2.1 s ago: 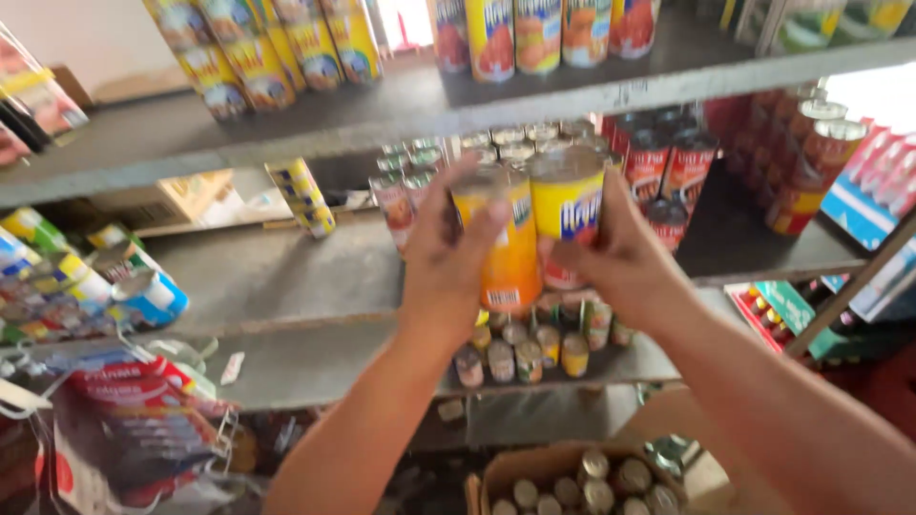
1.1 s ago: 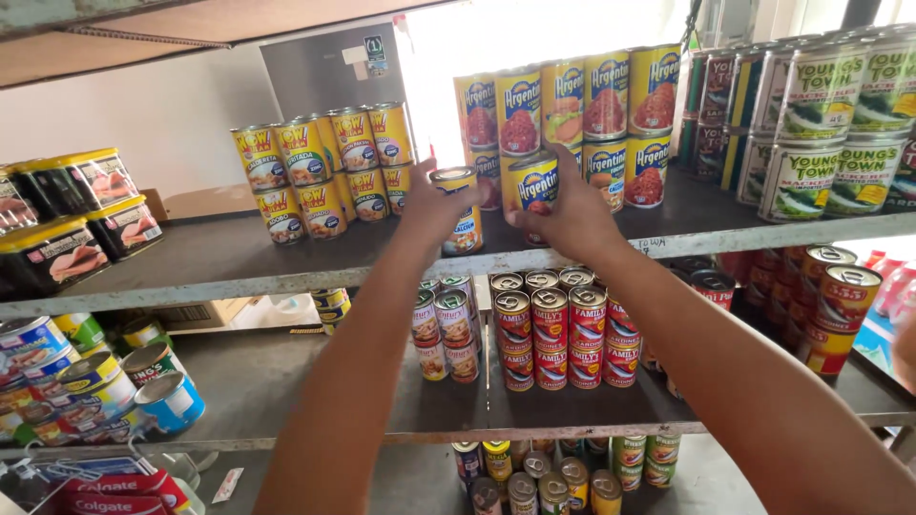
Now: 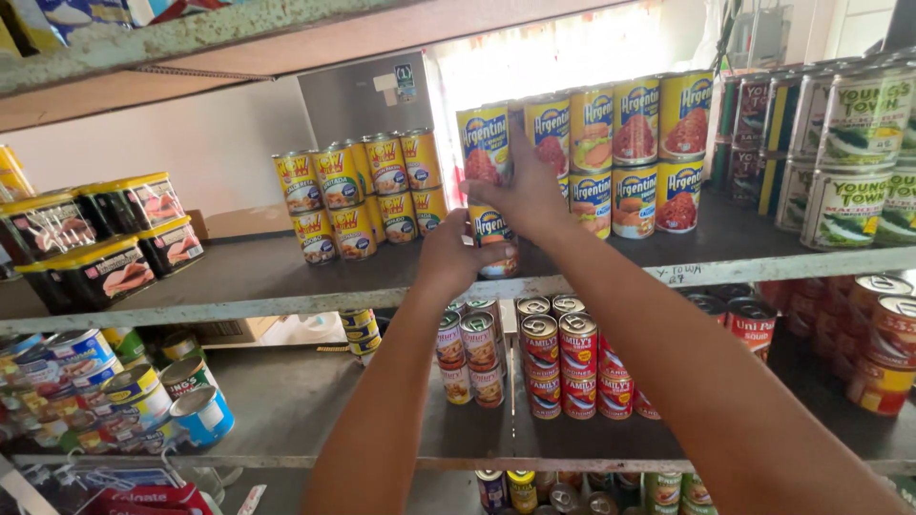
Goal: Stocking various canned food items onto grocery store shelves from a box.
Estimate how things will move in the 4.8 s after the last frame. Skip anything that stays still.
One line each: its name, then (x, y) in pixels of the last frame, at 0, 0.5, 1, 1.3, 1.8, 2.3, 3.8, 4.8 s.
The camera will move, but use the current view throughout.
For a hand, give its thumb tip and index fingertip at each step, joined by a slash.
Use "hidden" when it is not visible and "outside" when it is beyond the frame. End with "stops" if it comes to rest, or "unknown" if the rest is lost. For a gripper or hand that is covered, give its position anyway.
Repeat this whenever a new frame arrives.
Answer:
yellow and orange Argentina can: (494, 239) (498, 235) (506, 219) (511, 216) (513, 213) (513, 203) hidden hidden
yellow Argentina corned beef can: (485, 147) (494, 151) (501, 145) (505, 144) (508, 143) (508, 135) (509, 132) hidden
left hand: (513, 250)/(481, 226) (516, 250)/(484, 220) (521, 234)/(488, 214) (529, 229)/(492, 214) (529, 225)/(500, 211) (519, 212)/(489, 195) (525, 195)/(536, 163) outside
right hand: (465, 189)/(511, 117) (479, 211)/(519, 155) (538, 244)/(558, 193) (533, 245)/(556, 193) (533, 252)/(555, 195) (533, 255)/(553, 220) (538, 242)/(576, 170) outside

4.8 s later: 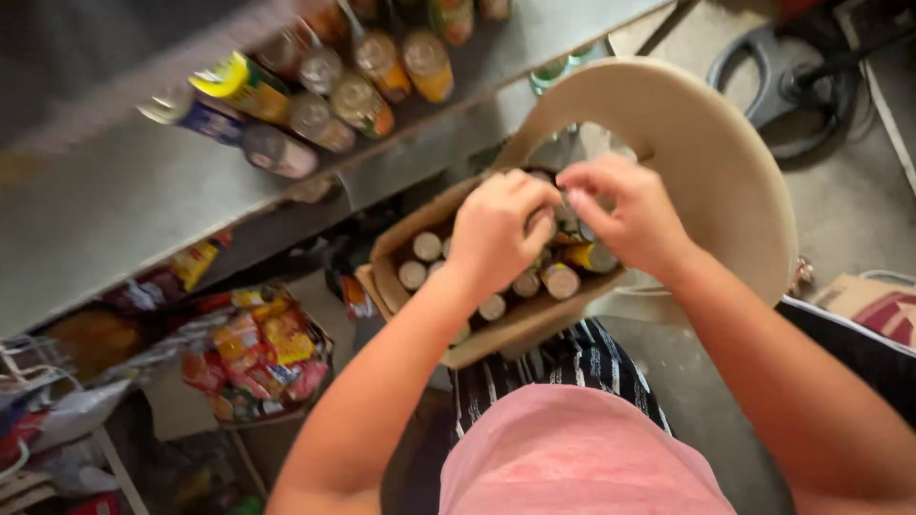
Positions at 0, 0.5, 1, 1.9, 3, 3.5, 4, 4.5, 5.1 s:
large yellow Argentina corned beef can: hidden hidden (529, 293) (445, 242) hidden hidden hidden hidden hidden
large yellow Argentina corned beef can: (590, 256) (590, 256) (589, 264) (507, 258) hidden hidden hidden hidden hidden
left hand: (549, 214)/(551, 204) (580, 292)/(567, 261) (525, 302)/(509, 282) (412, 205)/(418, 171) unknown
right hand: (575, 194)/(566, 181) (604, 278)/(617, 231) (591, 286)/(597, 242) (480, 241)/(472, 173) unknown

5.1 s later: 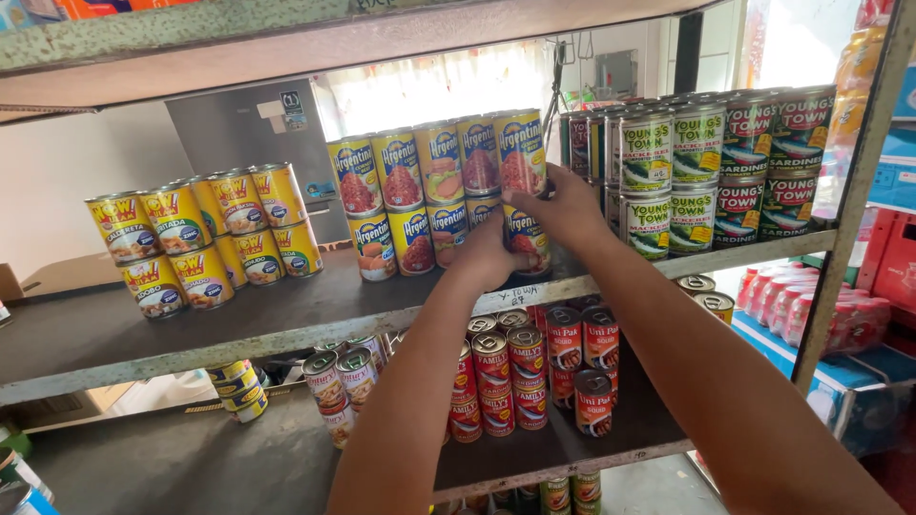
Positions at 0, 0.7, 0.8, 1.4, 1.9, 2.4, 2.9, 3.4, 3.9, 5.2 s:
left hand: (537, 263)/(514, 208) (539, 255)/(514, 203) (535, 254)/(512, 201) (545, 221)/(499, 186) (572, 414)/(568, 404) outside outside outside outside outside/(458, 464)
right hand: (507, 198)/(522, 180) (517, 197)/(532, 179) (516, 198)/(533, 178) (562, 220)/(589, 188) (664, 431)/(665, 406) outside outside outside outside (510, 514)/(502, 469)

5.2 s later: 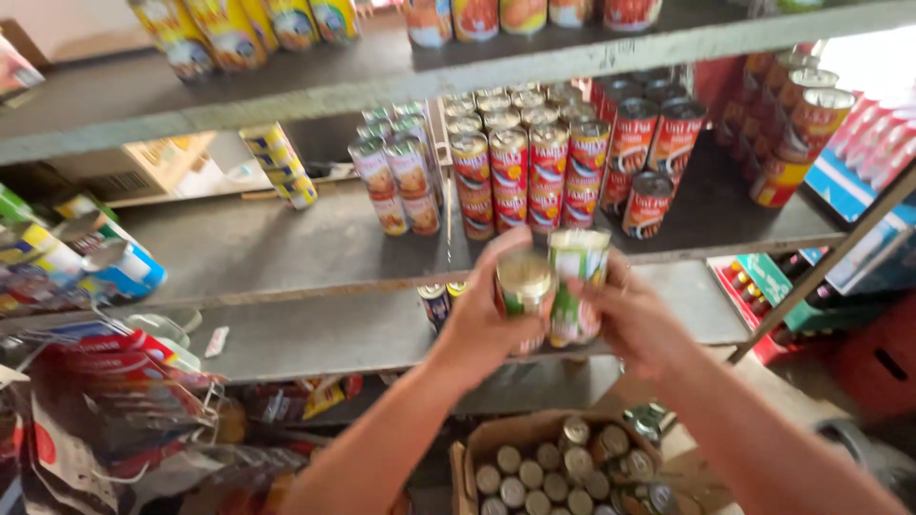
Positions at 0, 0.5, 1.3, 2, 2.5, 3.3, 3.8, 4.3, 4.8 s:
green Fresca tuna can: (524, 298) outside (344, 43) (352, 58) (369, 39) (374, 42) (379, 44) (395, 45) (411, 31)
green Fresca tuna can: (575, 286) outside (433, 24) (427, 24) outside outside outside outside outside
left hand: (544, 324)/(528, 239) outside (368, 50)/outside (362, 97)/(314, 31) (389, 33)/(332, 0) (398, 45)/(367, 5) (399, 45)/(371, 9) (403, 46)/outside (421, 35)/(398, 14)
right hand: (576, 282)/(566, 250) outside (407, 18)/outside (400, 44)/outside outside outside outside outside outside

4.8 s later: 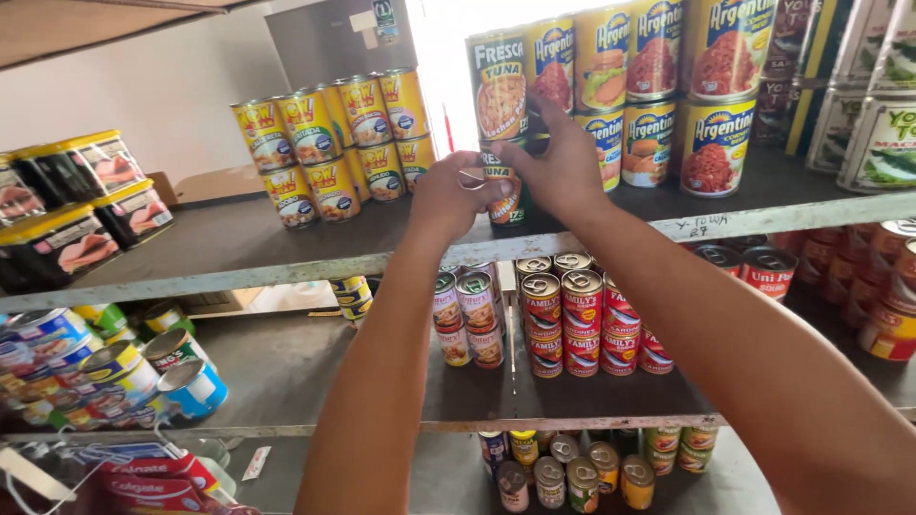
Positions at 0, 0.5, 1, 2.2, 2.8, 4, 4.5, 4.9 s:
green Fresca tuna can: (499, 87) (509, 88) hidden hidden hidden hidden hidden (499, 69)
green Fresca tuna can: hidden hidden hidden outside outside outside outside (673, 441)
green Fresca tuna can: hidden hidden hidden outside outside outside (672, 440) (683, 305)
left hand: (513, 188)/(490, 167) (522, 188)/(496, 176) (515, 242)/(509, 238) outside outside outside outside/(640, 410) (678, 411)/(632, 275)
right hand: (496, 150)/(531, 91) (508, 152)/(545, 88) (627, 291)/(648, 252) outside outside outside/(657, 443) (671, 469)/(670, 408) (705, 402)/(682, 335)

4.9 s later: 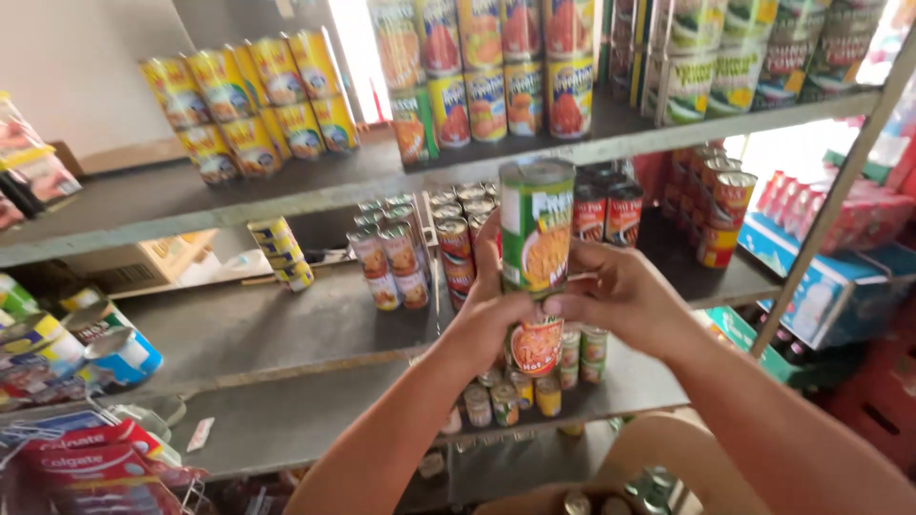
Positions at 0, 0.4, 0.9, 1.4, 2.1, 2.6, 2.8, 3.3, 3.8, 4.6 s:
green Fresca tuna can: (535, 333) (504, 208) (465, 106) (456, 130) (460, 129) (459, 154) hidden hidden hidden hidden
green Fresca tuna can: (537, 229) (492, 79) outside (444, 35) (450, 35) hidden hidden hidden hidden hidden
pull-tab food can: (568, 493) (568, 493) (568, 493) (568, 493) (568, 493) (568, 493) (568, 493) (567, 478) (566, 464) (561, 496)
green pull-tab tuna can: outside outside outside outside outside outside outside outside (629, 501) outside
left hand: (533, 305)/(504, 212) (494, 166)/(453, 88) (417, 111)/(357, 73) (410, 106)/(384, 97) (418, 110)/(392, 96) (397, 138)/(378, 132) (460, 215)/(449, 204) (589, 395)/(586, 385) (576, 505)/(572, 466) (571, 511)/(556, 507)
right hand: (551, 297)/(540, 254) (504, 163)/(493, 131) (450, 59)/(465, 36) (443, 92)/(449, 82) (446, 91)/(455, 72) (513, 147)/(535, 130) (554, 211)/(559, 216) (595, 389)/(591, 381) outside/(630, 483) outside/(632, 499)

